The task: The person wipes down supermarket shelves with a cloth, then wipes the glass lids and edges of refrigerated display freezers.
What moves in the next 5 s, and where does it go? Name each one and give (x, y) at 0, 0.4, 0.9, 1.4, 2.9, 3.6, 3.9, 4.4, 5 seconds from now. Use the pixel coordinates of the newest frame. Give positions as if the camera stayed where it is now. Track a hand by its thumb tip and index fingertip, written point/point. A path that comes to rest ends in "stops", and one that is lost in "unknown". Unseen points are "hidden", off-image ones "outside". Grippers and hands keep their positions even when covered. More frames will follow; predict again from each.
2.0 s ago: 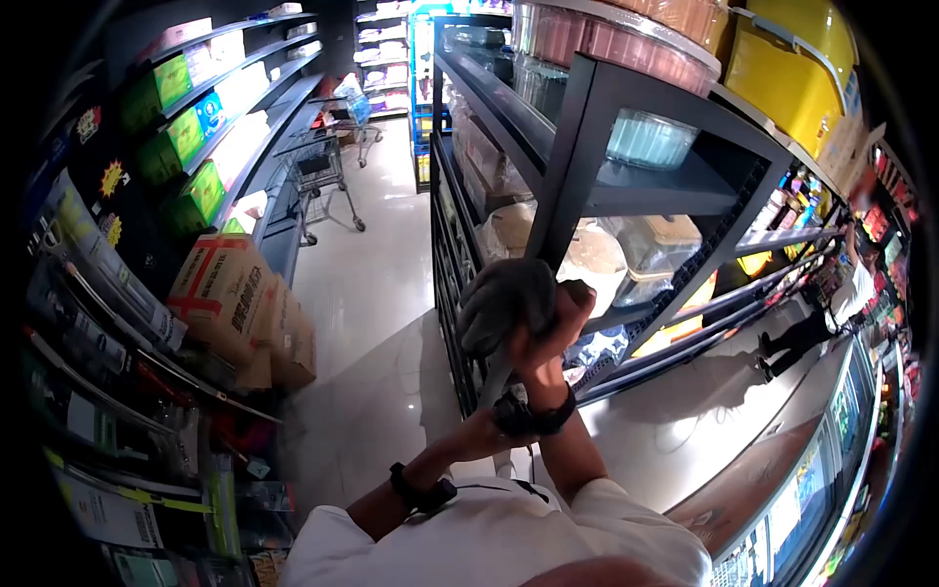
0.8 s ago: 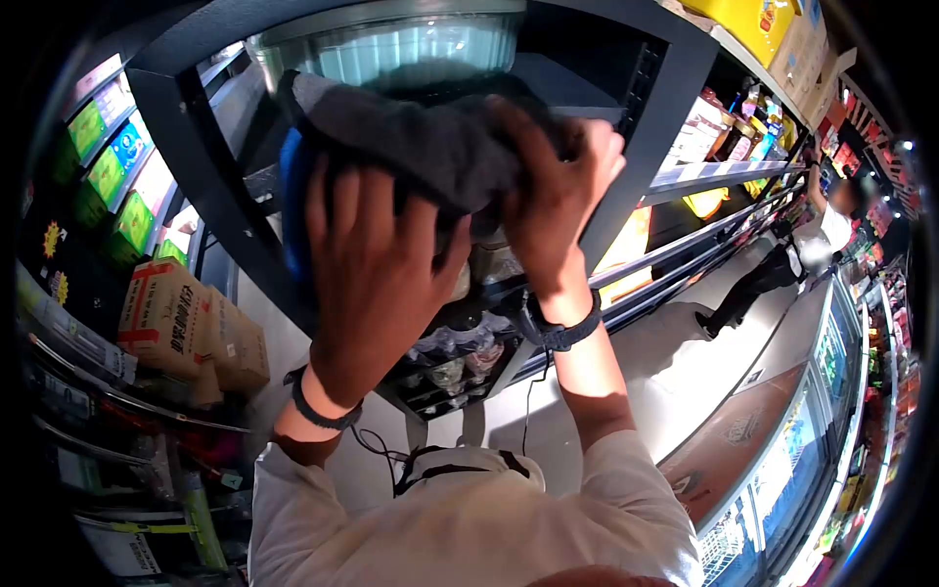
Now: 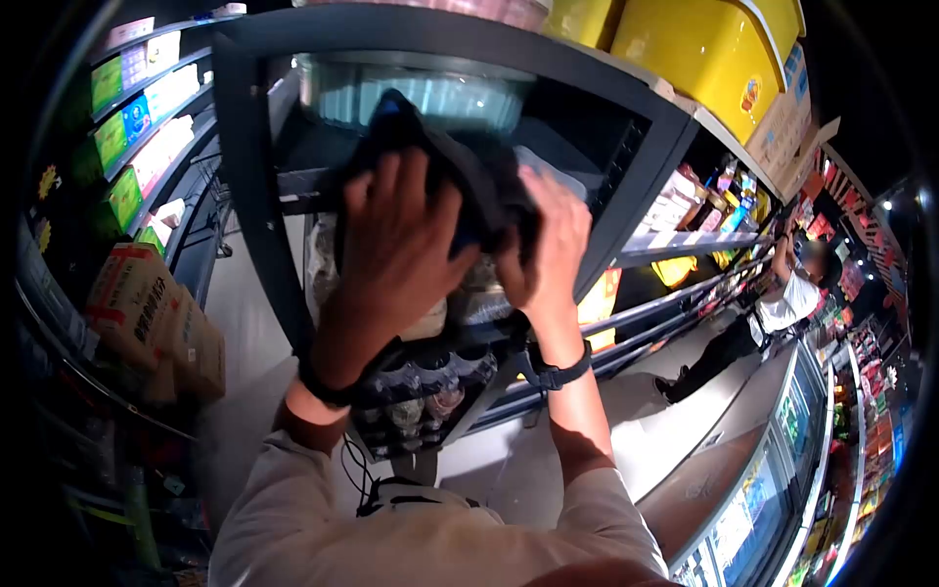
gray and blue cleaning cloth: (458, 179) (405, 182) (264, 300) (266, 328) (488, 338) (310, 377) (319, 394) (320, 400) (438, 366)
left hand: (459, 239)/(452, 188) (402, 261)/(400, 215) (259, 320)/(241, 285) (236, 319)/(249, 305) (471, 369)/(466, 338) (316, 391)/(302, 371) (318, 407)/(307, 364) (323, 441)/(306, 376) (424, 395)/(415, 360)
right hand: (508, 228)/(530, 170) (430, 230)/(451, 185) (264, 338)/(268, 296) (261, 361)/(260, 342) (474, 362)/(484, 357) (319, 403)/(338, 390) (331, 411)/(341, 403) (345, 412)/(345, 405) (464, 370)/(469, 371)

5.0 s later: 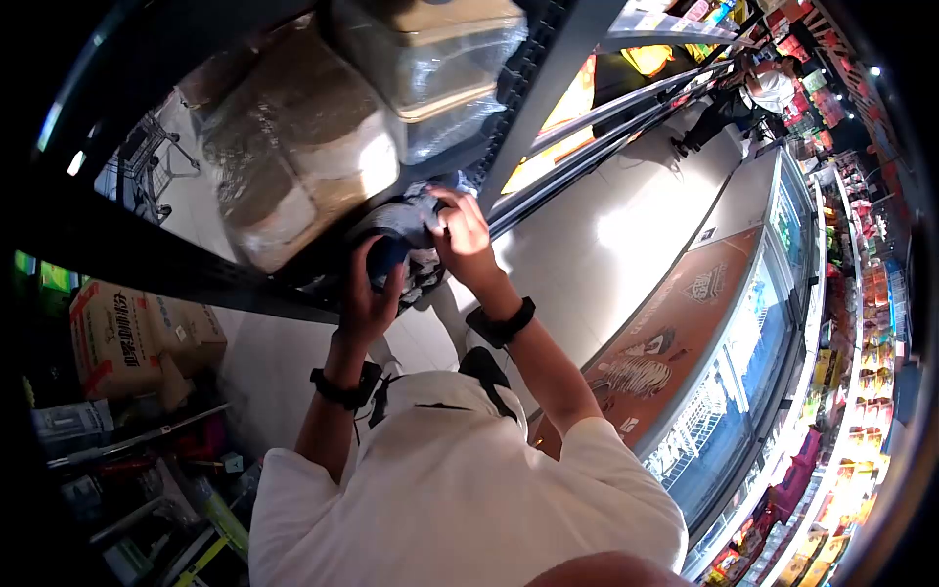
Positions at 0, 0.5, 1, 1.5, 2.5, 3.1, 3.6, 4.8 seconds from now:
gray and blue cleaning cloth: (403, 227) (503, 163) (613, 127) (661, 100) (687, 62) (676, 56) (714, 52) (718, 45)
left hand: (400, 269)/(374, 229) (527, 222)/(519, 194) (614, 162)/(606, 147) (637, 103)/(632, 87) (719, 88)/(719, 76) (788, 105)/(799, 95) (784, 89)/(792, 85) (716, 49)/(712, 40)
right hand: (437, 220)/(443, 221) (538, 179)/(539, 166) (619, 144)/(631, 111) (662, 105)/(660, 90) (686, 57)/(681, 48) (676, 65)/(672, 59) (714, 57)/(718, 47) (727, 52)/(729, 42)

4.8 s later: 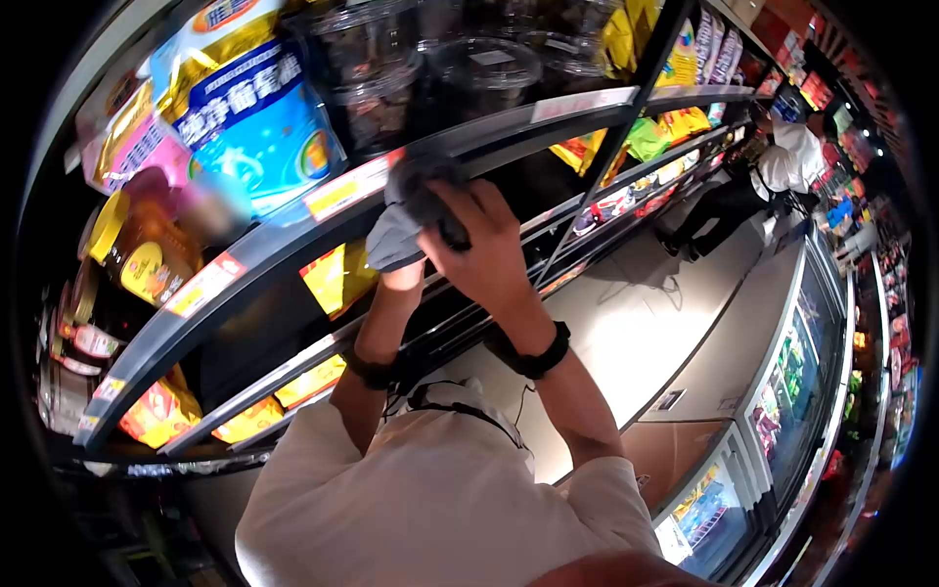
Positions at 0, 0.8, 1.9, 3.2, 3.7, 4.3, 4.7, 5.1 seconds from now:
gray and blue cleaning cloth: (414, 210) (483, 192) (648, 140) (637, 213) (590, 221) (554, 242) (638, 354) (731, 431)
left hand: (430, 216)/(428, 185) (504, 223)/(490, 193) (629, 162)/(625, 129) (623, 236)/(615, 208) (581, 238)/(584, 210) (553, 277)/(548, 263) (630, 347)/(629, 339) (729, 432)/(726, 425)
right hand: (438, 225)/(436, 183) (515, 171)/(499, 142) (664, 126)/(665, 108) (639, 201)/(642, 185) (587, 225)/(597, 204) (561, 246)/(570, 234) (643, 368)/(638, 372) (721, 437)/(720, 442)

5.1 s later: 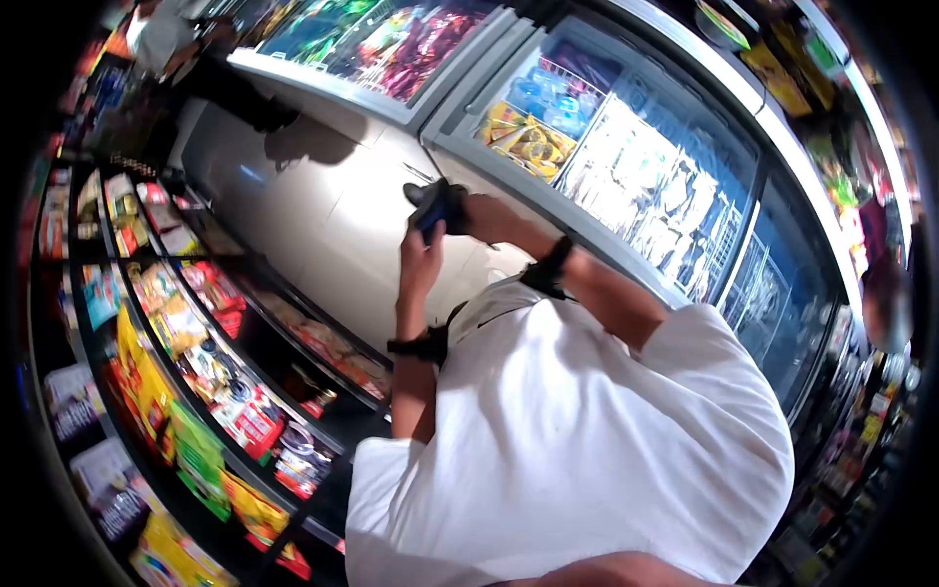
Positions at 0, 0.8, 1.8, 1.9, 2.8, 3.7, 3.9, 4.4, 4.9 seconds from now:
gray and blue cleaning cloth: (437, 207) (530, 166) (497, 65) (499, 61) (477, 127) (503, 114) (513, 103) (522, 135) (553, 107)
left hand: (441, 225)/(430, 221) (531, 127)/(532, 147) (470, 76)/(482, 54) (470, 79)/(482, 57) (452, 124)/(464, 119) (475, 124)/(489, 108) (490, 111)/(506, 92) (478, 132)/(508, 127) (512, 95)/(525, 81)
right hand: (451, 226)/(458, 214) (537, 184)/(560, 168) (514, 73)/(525, 63) (517, 67)/(529, 59) (488, 150)/(498, 139) (501, 153)/(517, 139) (493, 149)/(512, 127) (532, 172)/(539, 162) (561, 158)/(575, 153)

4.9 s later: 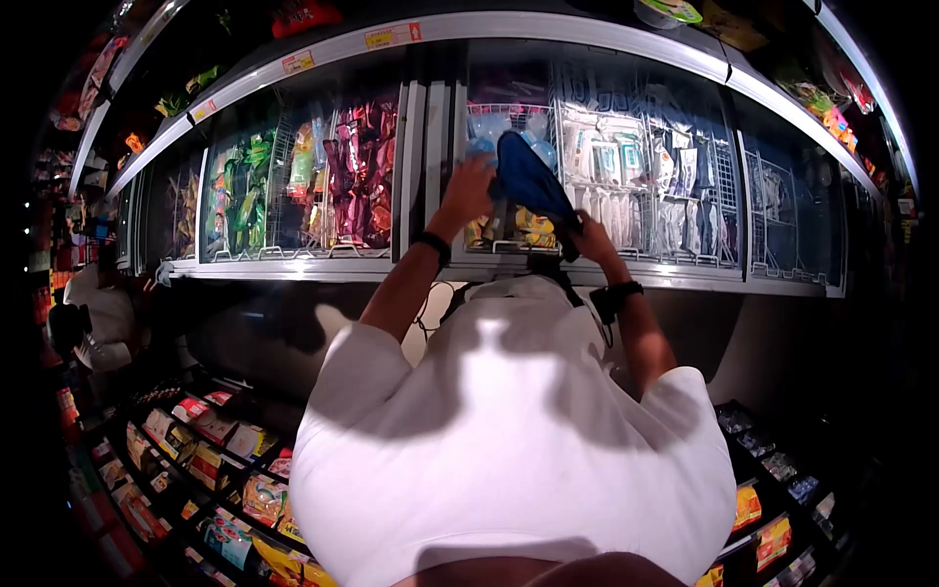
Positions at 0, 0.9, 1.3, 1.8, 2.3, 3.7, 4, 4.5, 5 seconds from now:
gray and blue cleaning cloth: (531, 183) (523, 206) (629, 242) (634, 260) (713, 240) (792, 255) (799, 281) (797, 286) (834, 284)
left hand: (488, 198)/(492, 177) (498, 234)/(512, 183) (621, 255)/(631, 236) (628, 280)/(616, 250) (711, 243)/(705, 202) (788, 250)/(779, 221) (790, 291)/(791, 275) (786, 295)/(783, 280) (822, 297)/(823, 292)
right hand: (566, 229)/(573, 211) (553, 258)/(563, 230) (668, 284)/(671, 267) (667, 303)/(674, 279) (717, 297)/(728, 282) (804, 284)/(810, 274) (801, 304)/(805, 293) (803, 309)/(806, 296) (834, 301)/(836, 298)

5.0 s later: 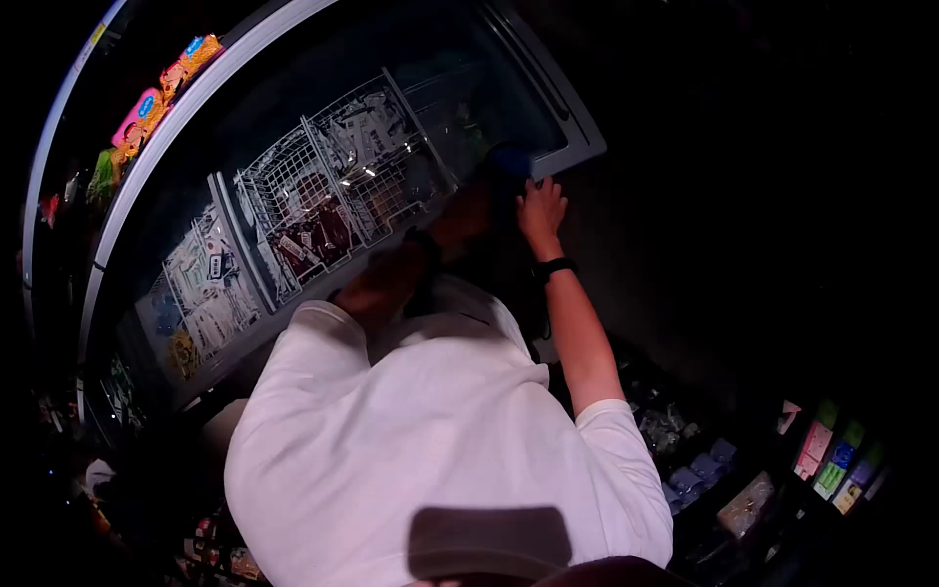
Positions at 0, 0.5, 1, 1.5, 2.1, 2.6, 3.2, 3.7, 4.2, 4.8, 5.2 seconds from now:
gray and blue cleaning cloth: (509, 166) (530, 105) (425, 105) (405, 214) (540, 98) (531, 151) (372, 236) (352, 220) (492, 111) (446, 136) (333, 212)
left hand: (492, 209)/(494, 196) (529, 110)/(511, 73) (411, 131)/(382, 110) (370, 236)/(340, 237) (531, 108)/(528, 71) (532, 177)/(518, 150) (402, 253)/(363, 258) (376, 246)/(362, 258) (485, 152)/(483, 142) (439, 179)/(434, 165) (331, 263)/(326, 255)
right hand: (521, 197)/(530, 186) (552, 134)/(547, 102) (481, 101)/(470, 86) (455, 195)/(442, 191) (584, 142)/(572, 122) (549, 157)/(543, 139) (403, 253)/(386, 231) (375, 184)/(361, 180) (506, 89)/(497, 61) (454, 113)/(457, 92) (347, 184)/(338, 157)

